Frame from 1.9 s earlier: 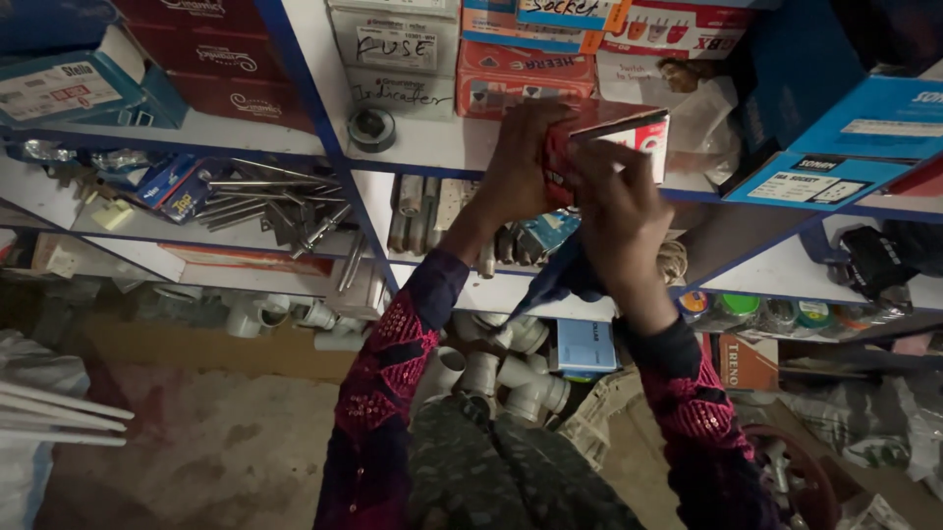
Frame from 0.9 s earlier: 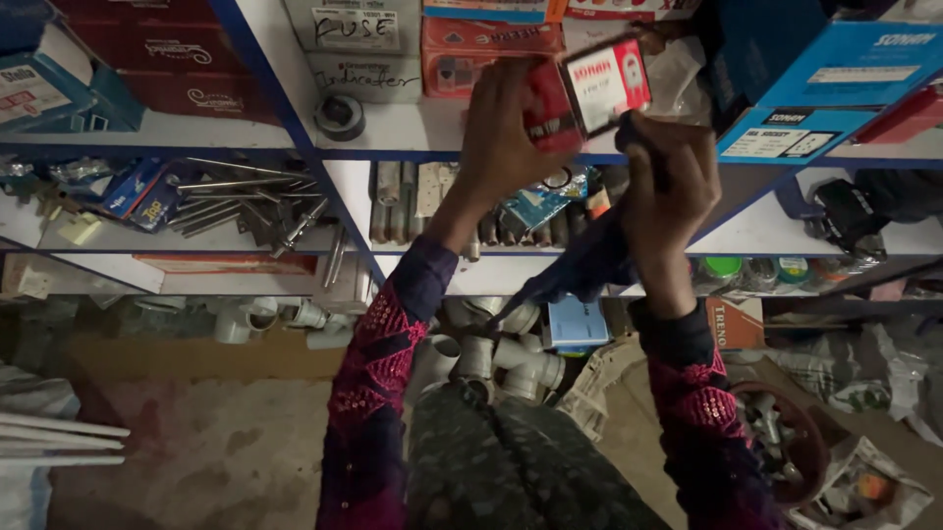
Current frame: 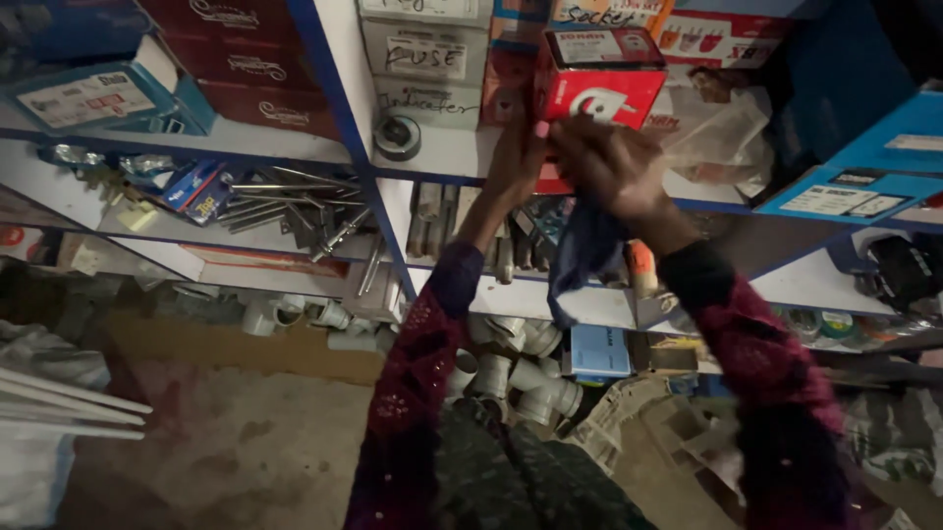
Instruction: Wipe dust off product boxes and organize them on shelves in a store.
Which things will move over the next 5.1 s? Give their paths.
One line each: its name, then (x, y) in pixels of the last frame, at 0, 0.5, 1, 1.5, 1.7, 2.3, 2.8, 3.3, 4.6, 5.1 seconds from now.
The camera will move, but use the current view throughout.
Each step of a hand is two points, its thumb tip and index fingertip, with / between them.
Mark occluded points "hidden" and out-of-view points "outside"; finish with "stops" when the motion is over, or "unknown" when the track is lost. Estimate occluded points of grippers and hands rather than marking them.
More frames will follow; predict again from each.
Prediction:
red 2-pin plug box: (597, 103) (591, 107) (594, 110) (587, 109) (591, 107) (585, 108) (587, 110) (592, 94) (583, 132) (582, 134)
dark blue dusting cloth: (584, 247) (600, 232) (631, 231) (608, 252) (596, 256) (518, 251) (522, 267) (563, 265) (564, 245) (556, 220)
left hand: (544, 126)/(530, 92) (538, 122)/(522, 91) (539, 119)/(519, 86) (534, 119)/(532, 98) (536, 117)/(520, 86) (532, 122)/(520, 86) (538, 129)/(515, 91) (574, 154)/(541, 60) (560, 177)/(538, 64) (550, 178)/(531, 68)
right hand: (567, 152)/(559, 126) (574, 165)/(560, 149) (623, 152)/(600, 133) (615, 175)/(598, 159) (607, 170)/(608, 151) (537, 186)/(538, 169) (556, 199)/(559, 194) (618, 199)/(635, 190) (622, 152)/(639, 140) (580, 143)/(590, 126)

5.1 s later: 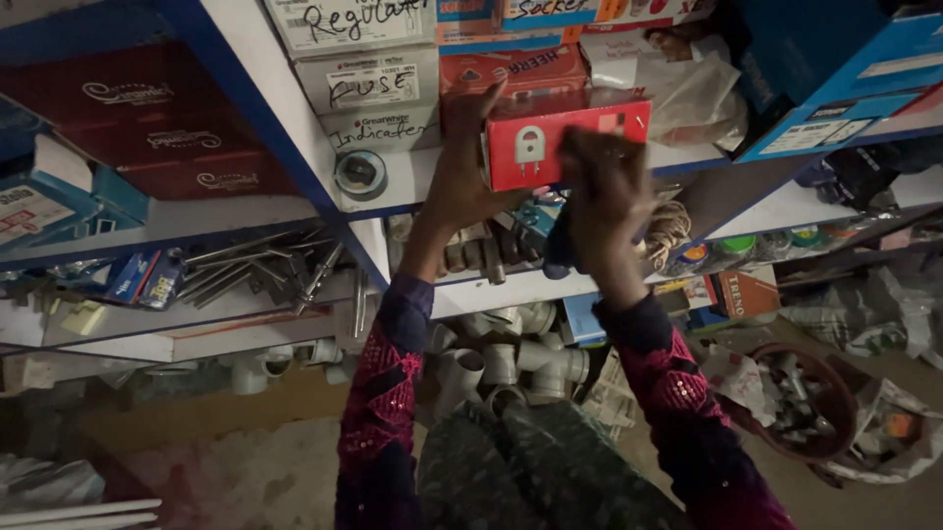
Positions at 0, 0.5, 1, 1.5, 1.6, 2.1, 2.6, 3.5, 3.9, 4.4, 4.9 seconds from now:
red 2-pin plug box: (566, 141) (561, 137) (558, 136) (559, 132) (557, 133) (564, 142) (563, 134) (556, 135) stops
dark blue dusting cloth: (563, 236) (516, 279) (533, 259) (578, 247) (569, 246) (581, 252) (589, 258) (547, 252) (506, 256) (500, 262) (544, 240)
left hand: (542, 192)/(499, 85) (532, 180)/(486, 86) (536, 182)/(486, 87) (536, 178)/(485, 84) (533, 178)/(484, 82) (515, 165)/(484, 100) (542, 202)/(475, 80) (504, 191)/(486, 96) (498, 174)/(471, 94) (500, 191)/(473, 92) (512, 192)/(473, 92)
right hand: (568, 153)/(578, 136) (496, 161)/(493, 137) (539, 134)/(527, 115) (609, 124)/(610, 110) (582, 155)/(584, 140) (628, 138)/(642, 122) (640, 168)/(655, 156) (557, 178)/(558, 162) (506, 164)/(503, 148) (486, 174)/(472, 150) (556, 116)/(564, 92)

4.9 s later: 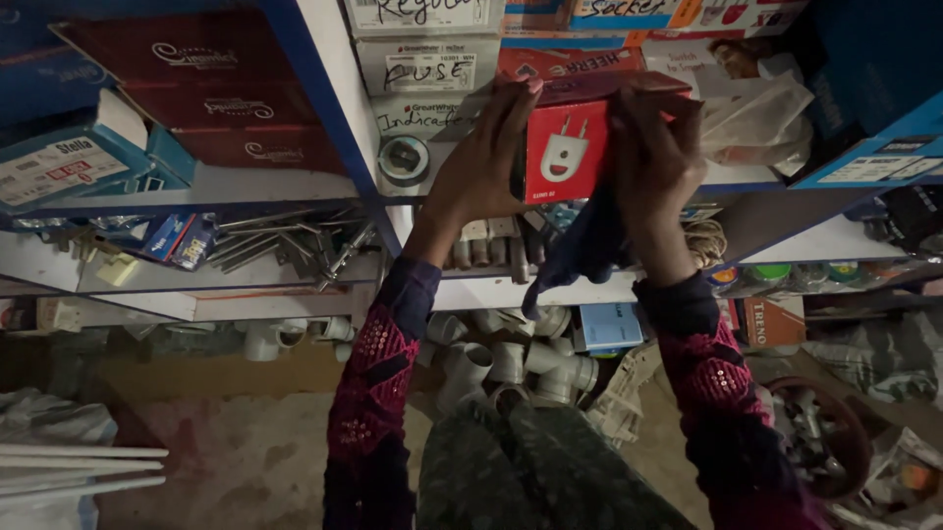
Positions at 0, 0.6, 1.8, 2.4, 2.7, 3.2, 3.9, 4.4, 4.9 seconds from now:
red 2-pin plug box: (601, 140) (609, 140) (602, 143) (607, 137) (604, 140) (613, 137) (629, 138) (635, 158) (639, 161)
dark blue dusting cloth: (584, 246) (593, 255) (556, 260) (561, 261) (584, 246) (583, 254) (629, 250) (673, 299) (622, 280)
left hand: (555, 194)/(531, 88) (556, 197)/(536, 85) (557, 194)/(529, 91) (551, 199)/(531, 92) (552, 194)/(532, 92) (562, 202)/(542, 93) (560, 200)/(541, 85) (563, 225)/(566, 116) (549, 239)/(552, 148)
right hand: (613, 121)/(625, 97) (622, 168)/(634, 159) (562, 170)/(557, 144) (558, 164)/(546, 142) (654, 126)/(665, 115) (640, 160)/(660, 150) (661, 164)/(664, 151) (667, 178)/(661, 144) (609, 194)/(593, 159)

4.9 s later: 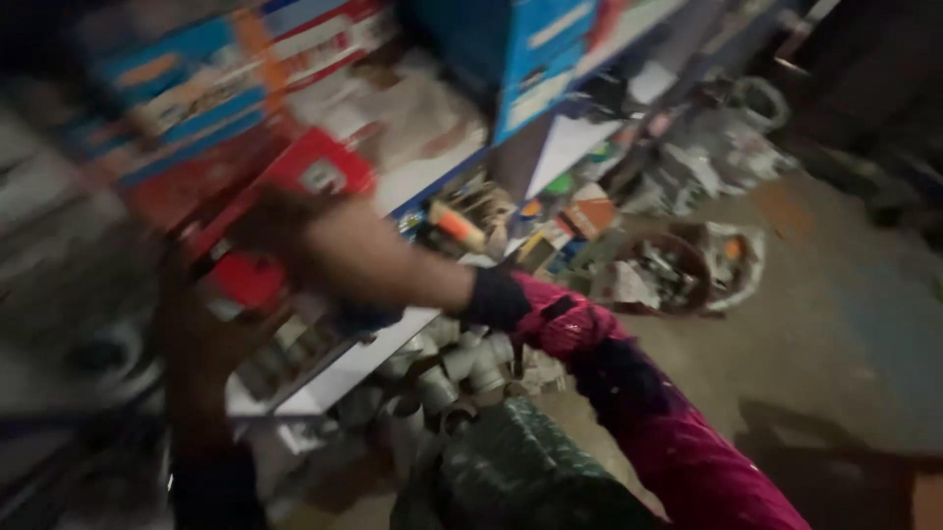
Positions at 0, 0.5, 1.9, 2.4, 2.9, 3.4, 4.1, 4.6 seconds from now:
red 2-pin plug box: (277, 218) (219, 267) outside outside outside hidden hidden hidden
dark blue dusting cloth: (358, 312) (304, 363) outside outside outside outside (403, 479) (377, 442)
left hand: (292, 315)/(215, 246) (261, 334)/(160, 283) outside outside outside outside (352, 511)/(338, 512) (334, 456)/(328, 458)
right hand: (286, 256)/(237, 242) (212, 305)/(180, 297) outside unknown

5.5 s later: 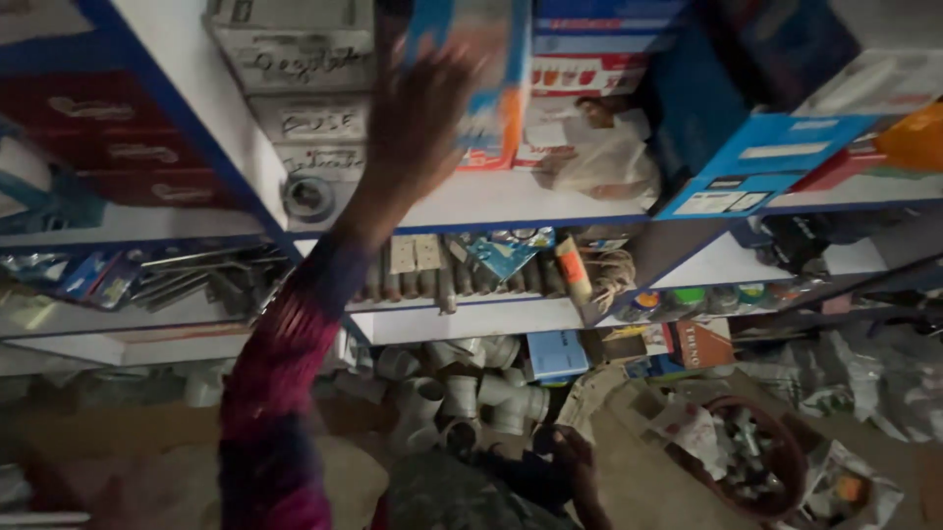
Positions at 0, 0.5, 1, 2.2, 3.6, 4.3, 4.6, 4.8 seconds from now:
dark blue dusting cloth: (533, 468) (540, 430) (527, 427) (535, 260) (515, 282) (513, 279) (517, 273) (523, 262)
blue and orange socket box: (469, 66) (513, 175) (490, 157) (492, 176) (478, 178) stops
left hand: (454, 116)/(473, 64) (450, 236)/(425, 156) (450, 203)/(422, 126) (453, 234)/(441, 132) (424, 176)/(441, 155) (423, 167)/(431, 141) (435, 192)/(411, 172) (449, 196)/(426, 159)
right hand: (555, 433)/(547, 432) (558, 405)/(554, 401) (548, 391)/(548, 383) (549, 213)/(573, 187) (559, 186)/(562, 168) (566, 180)/(561, 170) (569, 163)/(568, 157) (571, 156)/(571, 148)

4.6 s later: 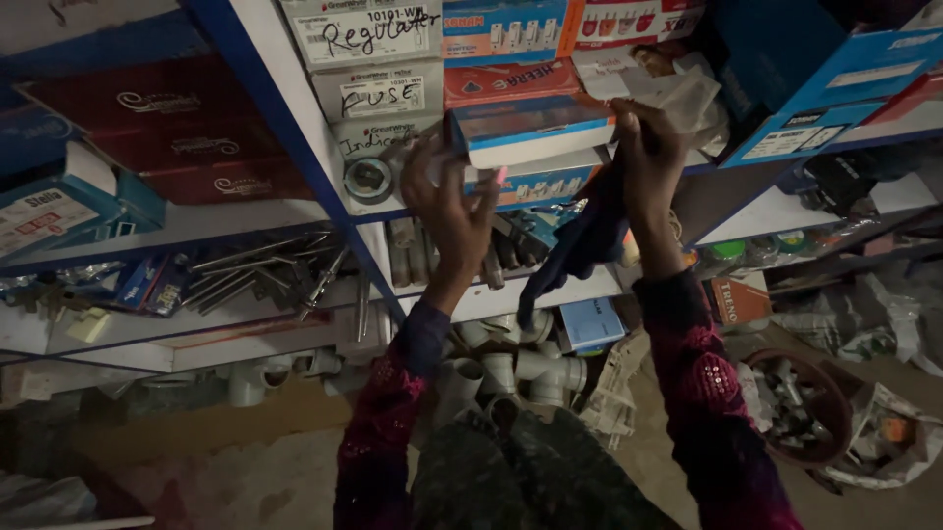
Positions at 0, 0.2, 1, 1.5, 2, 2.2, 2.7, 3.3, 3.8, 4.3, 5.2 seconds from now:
dark blue dusting cloth: (585, 238) (589, 226) (598, 246) (593, 243) (638, 257) (653, 272) (678, 261) (562, 218) (538, 236) (522, 256) (501, 258)
blue and orange socket box: (533, 150) (535, 153) (529, 158) (535, 158) (550, 163) (548, 174) (542, 191) (499, 141) (521, 160) (505, 121) (516, 120)
left hand: (500, 171)/(469, 156) (512, 173)/(483, 139) (499, 182)/(498, 153) (529, 184)/(506, 163) (558, 204)/(539, 180) (539, 205)/(508, 200) (488, 200)/(473, 178) (477, 154)/(439, 122) (500, 202)/(422, 122) (485, 180)/(413, 110) (494, 180)/(431, 111)
right hand: (625, 114)/(618, 109) (627, 107)/(621, 99) (615, 147)/(610, 138) (615, 156)/(613, 142) (633, 186)/(632, 179) (631, 199)/(623, 194) (653, 175)/(670, 147) (569, 98)/(579, 100) (582, 127)/(591, 119) (501, 159)/(506, 145) (516, 121)/(518, 109)

